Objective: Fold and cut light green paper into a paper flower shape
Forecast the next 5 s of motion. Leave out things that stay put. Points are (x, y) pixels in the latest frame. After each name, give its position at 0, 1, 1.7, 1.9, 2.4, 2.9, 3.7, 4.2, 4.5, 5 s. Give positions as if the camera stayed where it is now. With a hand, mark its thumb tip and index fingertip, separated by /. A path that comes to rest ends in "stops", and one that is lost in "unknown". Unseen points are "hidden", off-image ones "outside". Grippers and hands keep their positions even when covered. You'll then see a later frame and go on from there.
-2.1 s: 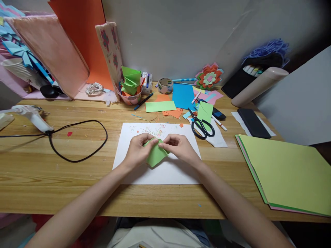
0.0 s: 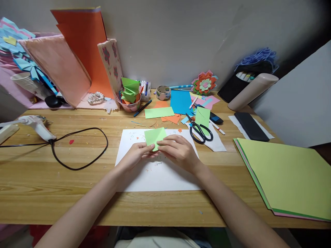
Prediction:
light green origami paper: (155, 137) (156, 138) (161, 137) (161, 137) (160, 135) (160, 136) (156, 136) (156, 136) (154, 134) (163, 149)
left hand: (157, 145)/(159, 150) (161, 148)/(162, 155) (163, 150)/(166, 154) (163, 150)/(165, 154) (162, 146)/(163, 150) (162, 148)/(162, 151) (162, 146)/(161, 152) (162, 145)/(160, 152) (156, 141)/(154, 148) (158, 146)/(153, 153)
right hand: (163, 150)/(159, 150) (161, 149)/(159, 151) (161, 148)/(168, 146) (162, 147)/(166, 144) (162, 145)/(166, 142) (162, 144)/(168, 148) (162, 143)/(164, 149) (167, 138)/(161, 147) (168, 136)/(164, 148) (166, 141)/(166, 134)

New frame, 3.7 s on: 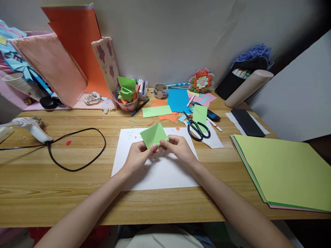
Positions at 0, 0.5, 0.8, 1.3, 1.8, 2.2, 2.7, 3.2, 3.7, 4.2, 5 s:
light green origami paper: (154, 135) (154, 135) (152, 133) (161, 147) (156, 144) (160, 148) (159, 156) (158, 159) (154, 159) (156, 156) (156, 153)
left hand: (160, 145)/(159, 151) (160, 144)/(158, 150) (153, 139)/(152, 147) (156, 145)/(151, 152) (152, 146)/(150, 148) (155, 145)/(159, 146) (156, 148)/(157, 153) (155, 147)/(154, 155) (154, 144)/(150, 154) stops
right hand: (160, 142)/(162, 148) (165, 136)/(159, 146) (166, 134)/(161, 146) (164, 139)/(164, 132) (164, 144)/(160, 139) (164, 141)/(164, 142) (162, 147)/(160, 148) (160, 150)/(155, 150) (159, 151)/(155, 152) (160, 147)/(156, 149) (159, 143)/(156, 145)

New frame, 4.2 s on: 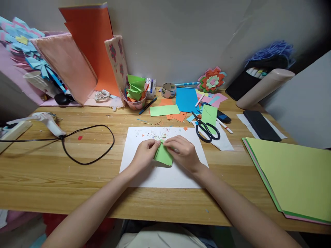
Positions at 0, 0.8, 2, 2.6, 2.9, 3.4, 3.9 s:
light green origami paper: (163, 155) (163, 152) (161, 154) (164, 138) (165, 134) stops
left hand: (161, 141)/(158, 151) (160, 142)/(157, 150) (162, 140)/(158, 146) (156, 136)/(158, 131) (157, 134)/(162, 148) (163, 142)/(162, 150) (164, 144)/(164, 149)
right hand: (167, 146)/(163, 147) (167, 142)/(163, 143) (166, 144)/(168, 153) (174, 143)/(165, 138) (174, 144)/(161, 141) (165, 149)/(161, 149) (165, 146)/(164, 147)

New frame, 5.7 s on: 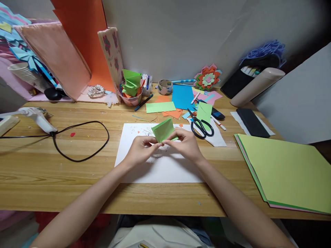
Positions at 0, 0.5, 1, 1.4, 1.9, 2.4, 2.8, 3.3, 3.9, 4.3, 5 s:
light green origami paper: (163, 130) (162, 129) (161, 128) (162, 129) (161, 129) (160, 130) (158, 132) (161, 139) (160, 138) (158, 139) (159, 134)
left hand: (163, 143)/(162, 148) (162, 142)/(162, 146) (163, 140)/(161, 144) (164, 141)/(162, 146) (163, 141)/(163, 144) (165, 142)/(163, 145) (162, 143)/(157, 147) (160, 146)/(160, 149) (161, 145)/(164, 145) (158, 144)/(160, 148) (158, 137)/(160, 128)
right hand: (163, 140)/(167, 142) (165, 139)/(166, 140) (165, 137)/(169, 128) (161, 140)/(162, 140) (167, 132)/(166, 143) (171, 129)/(171, 145) (165, 135)/(167, 147) (173, 129)/(166, 139) (173, 134)/(162, 138) (170, 139)/(161, 141) (168, 142)/(161, 140)

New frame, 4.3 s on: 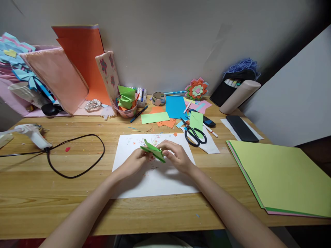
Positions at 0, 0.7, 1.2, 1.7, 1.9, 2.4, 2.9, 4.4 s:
light green origami paper: (153, 150) (154, 145) (149, 147) (151, 146) (151, 146) (153, 149) (154, 151) (154, 158)
left hand: (153, 155)/(156, 158) (153, 148)/(155, 139) (146, 146)/(152, 140) (144, 141)/(148, 147) (142, 139)/(143, 150) (152, 149)/(150, 143) (152, 151)/(150, 143) (155, 155)/(152, 147)
right hand: (164, 150)/(155, 152) (163, 152)/(156, 151) (162, 151)/(159, 144) (167, 140)/(165, 135) (167, 139)/(165, 134) (161, 144)/(158, 144) (160, 148)/(158, 144) (155, 158)/(154, 146)

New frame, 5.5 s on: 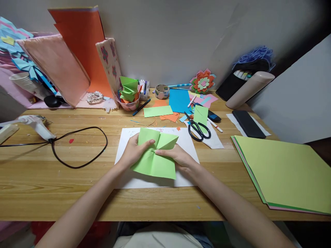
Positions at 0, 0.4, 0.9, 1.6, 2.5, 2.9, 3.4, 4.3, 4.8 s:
light green origami paper: (154, 152) (154, 152) (162, 140) (160, 141) (156, 152) (156, 152) (157, 149) (158, 145) (158, 146)
left hand: (155, 139)/(152, 137) (155, 139)/(152, 137) (156, 143)/(158, 141) (161, 146)/(155, 138) (156, 143)/(153, 141) stops
right hand: (156, 152)/(153, 141) (156, 152)/(154, 141) (164, 140)/(165, 132) (162, 140)/(163, 135) (157, 152)/(155, 140) (158, 153)/(155, 141) (160, 151)/(157, 142) (163, 142)/(158, 139) (160, 146)/(158, 140)

